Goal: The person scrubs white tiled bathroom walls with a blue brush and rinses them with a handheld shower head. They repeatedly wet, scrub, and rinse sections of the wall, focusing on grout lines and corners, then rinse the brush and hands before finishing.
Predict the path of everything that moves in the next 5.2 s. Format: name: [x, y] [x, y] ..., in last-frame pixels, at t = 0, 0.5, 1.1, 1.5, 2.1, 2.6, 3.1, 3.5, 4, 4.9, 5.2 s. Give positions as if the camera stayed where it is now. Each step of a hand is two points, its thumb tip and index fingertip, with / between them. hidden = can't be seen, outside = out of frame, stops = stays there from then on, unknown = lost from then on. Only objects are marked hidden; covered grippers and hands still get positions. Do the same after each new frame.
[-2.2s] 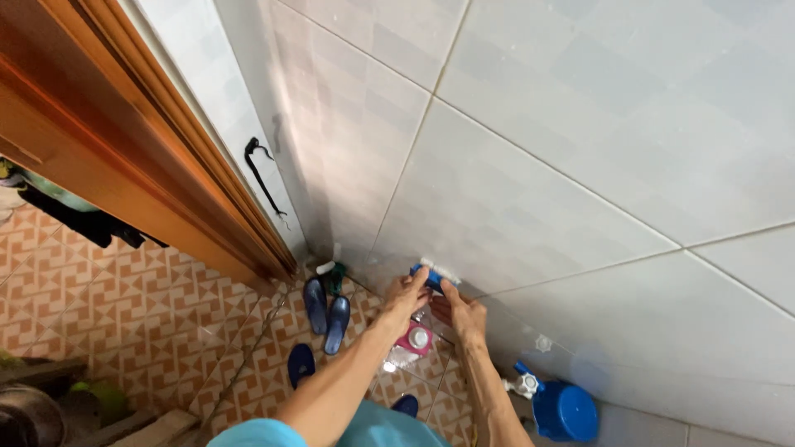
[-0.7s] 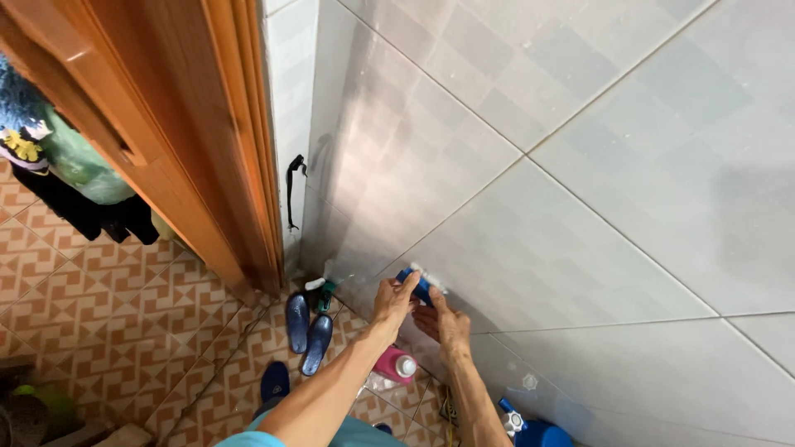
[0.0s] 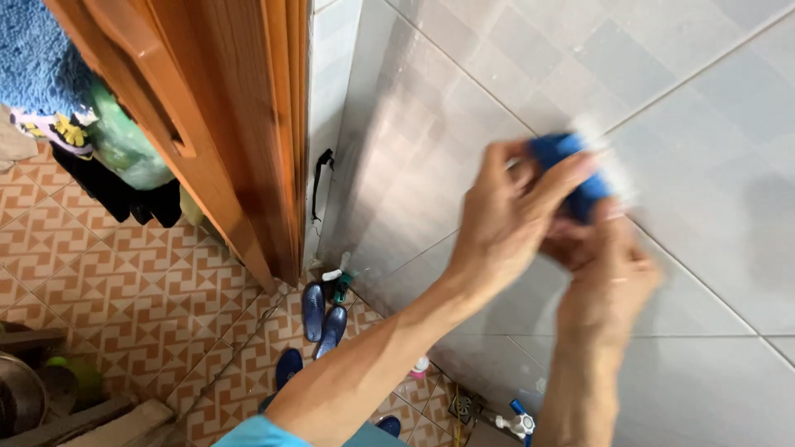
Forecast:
blue scrub brush with white bristles: [575, 174] [410, 242] [449, 147] [396, 161] [364, 103] [349, 150] [338, 147] [365, 36] [345, 134] [601, 360] outside
left hand: [578, 163]/[532, 151] [406, 231]/[392, 244] [453, 129]/[423, 138] [392, 156]/[378, 167] [365, 88]/[347, 108] [340, 136]/[348, 161] [347, 137]/[363, 143] [360, 80]/[380, 70] [351, 134]/[367, 136] [597, 345]/[565, 335] outside/[640, 434]
right hand: [608, 207]/[566, 237] [419, 247]/[416, 266] [478, 166]/[457, 195] [412, 180]/[409, 199] [391, 123]/[382, 151] [350, 163]/[371, 174] [326, 162]/[363, 164] [338, 58]/[386, 15] [333, 161]/[359, 126] [602, 355]/[576, 361] outside

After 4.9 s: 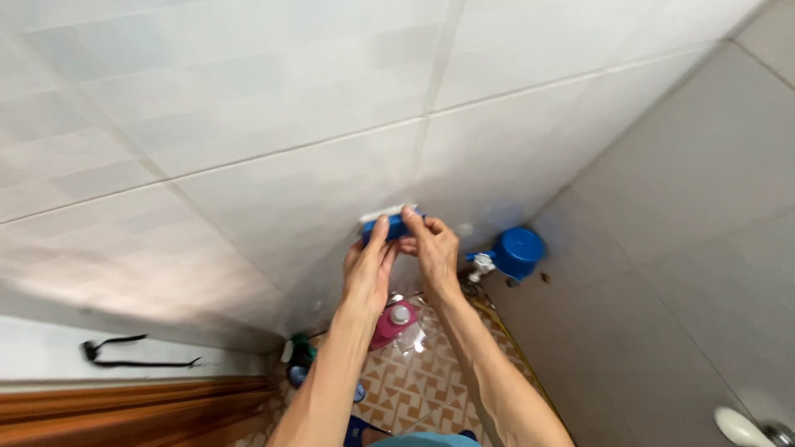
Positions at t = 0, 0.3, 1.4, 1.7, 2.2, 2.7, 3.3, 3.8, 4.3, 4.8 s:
blue scrub brush with white bristles: [390, 223] [524, 230] outside outside outside outside outside outside hidden hidden
left hand: [389, 212]/[383, 221] [512, 233]/[477, 215] outside outside outside outside outside outside outside outside
right hand: [405, 207]/[409, 223] [520, 235]/[517, 231] outside outside outside outside outside outside outside outside

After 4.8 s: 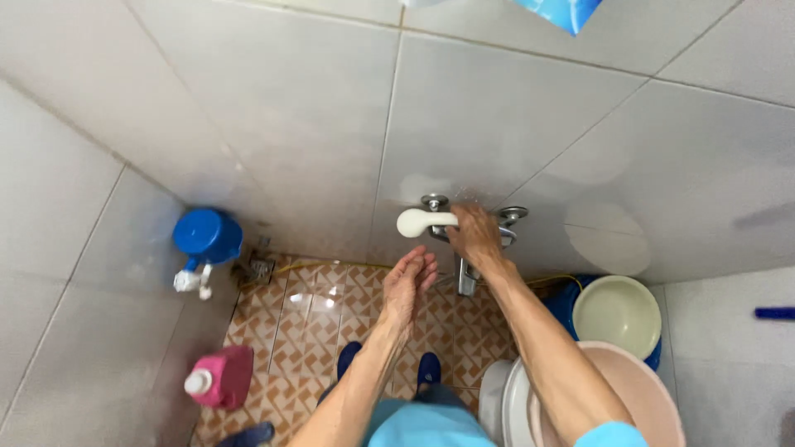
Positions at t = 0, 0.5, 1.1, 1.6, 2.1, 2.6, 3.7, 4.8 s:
white handheld shower head: [426, 221] [458, 200] [530, 252] [374, 267] [99, 220] hidden hidden hidden
chrome faucet lever: [468, 271] [468, 271] [489, 265] hidden hidden hidden hidden hidden
left hand: [421, 262]/[423, 251] [451, 280]/[447, 271] [470, 250]/[464, 238] [341, 243]/[331, 223] [71, 327]/[54, 280] outside unknown
right hand: [448, 231]/[451, 214] [493, 234]/[495, 223] [522, 297]/[535, 293] [392, 326]/[403, 311] [135, 331]/[136, 300] unknown

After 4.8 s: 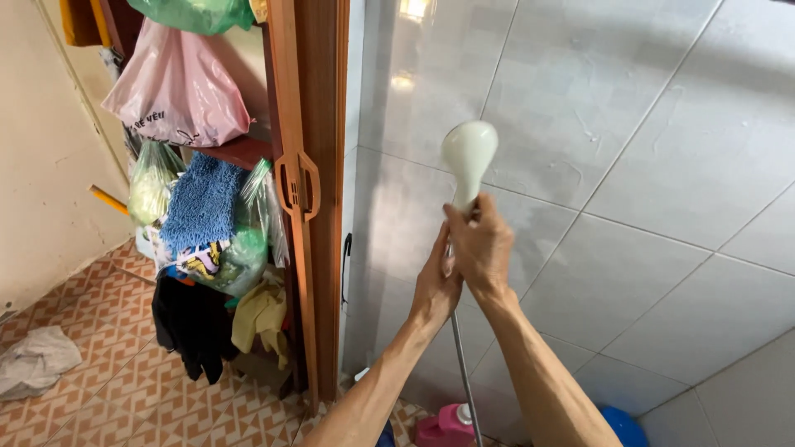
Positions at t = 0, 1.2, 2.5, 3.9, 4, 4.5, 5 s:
white handheld shower head: [470, 159] [530, 185] [628, 213] [779, 418] [733, 427] outside outside
left hand: [466, 263]/[446, 219] [500, 286]/[490, 232] [571, 306]/[563, 244] outside/[679, 408] outside/[647, 425] outside outside
right hand: [445, 212]/[463, 204] [496, 233]/[509, 235] [569, 250]/[584, 249] [705, 418]/[715, 412] [673, 433]/[680, 428] outside outside

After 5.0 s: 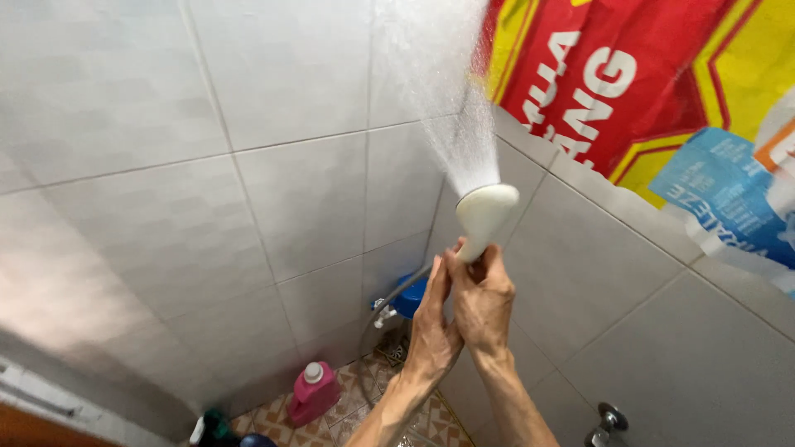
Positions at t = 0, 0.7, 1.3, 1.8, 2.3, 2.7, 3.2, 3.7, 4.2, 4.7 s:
white handheld shower head: [483, 216] [576, 353] outside outside outside outside outside outside outside outside
left hand: [466, 301]/[445, 254] [524, 327]/[535, 319] outside outside outside outside outside outside outside outside
right hand: [446, 267]/[457, 260] [530, 364]/[545, 368] outside outside outside outside outside outside outside outside

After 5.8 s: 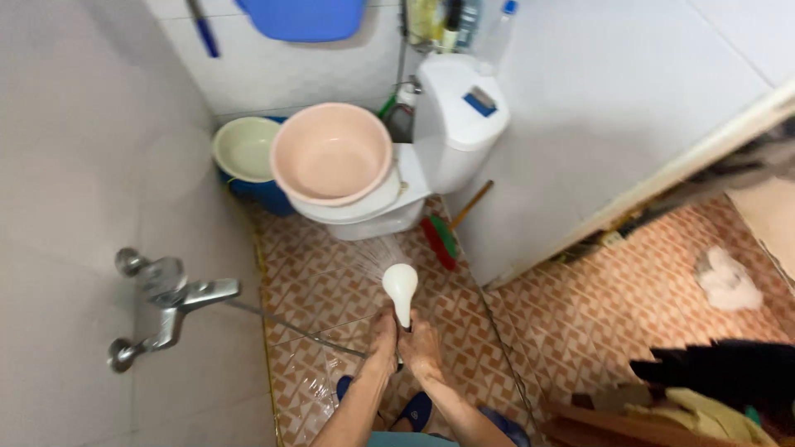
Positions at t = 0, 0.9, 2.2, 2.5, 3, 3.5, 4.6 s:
white handheld shower head: [400, 289] [541, 213] outside [735, 19] [552, 176] [511, 173] [534, 180]
left hand: [392, 306]/[403, 310] [522, 214]/[523, 222] [619, 15]/outside [660, 31]/[680, 13] [529, 197]/[532, 192] [495, 189]/[500, 179] [510, 194]/[518, 188]
right hand: [402, 324]/[401, 321] [507, 238]/[514, 248] [609, 89]/[606, 99] [637, 113]/[633, 120] [521, 191]/[519, 195] [484, 199]/[478, 201] [502, 205]/[509, 204]

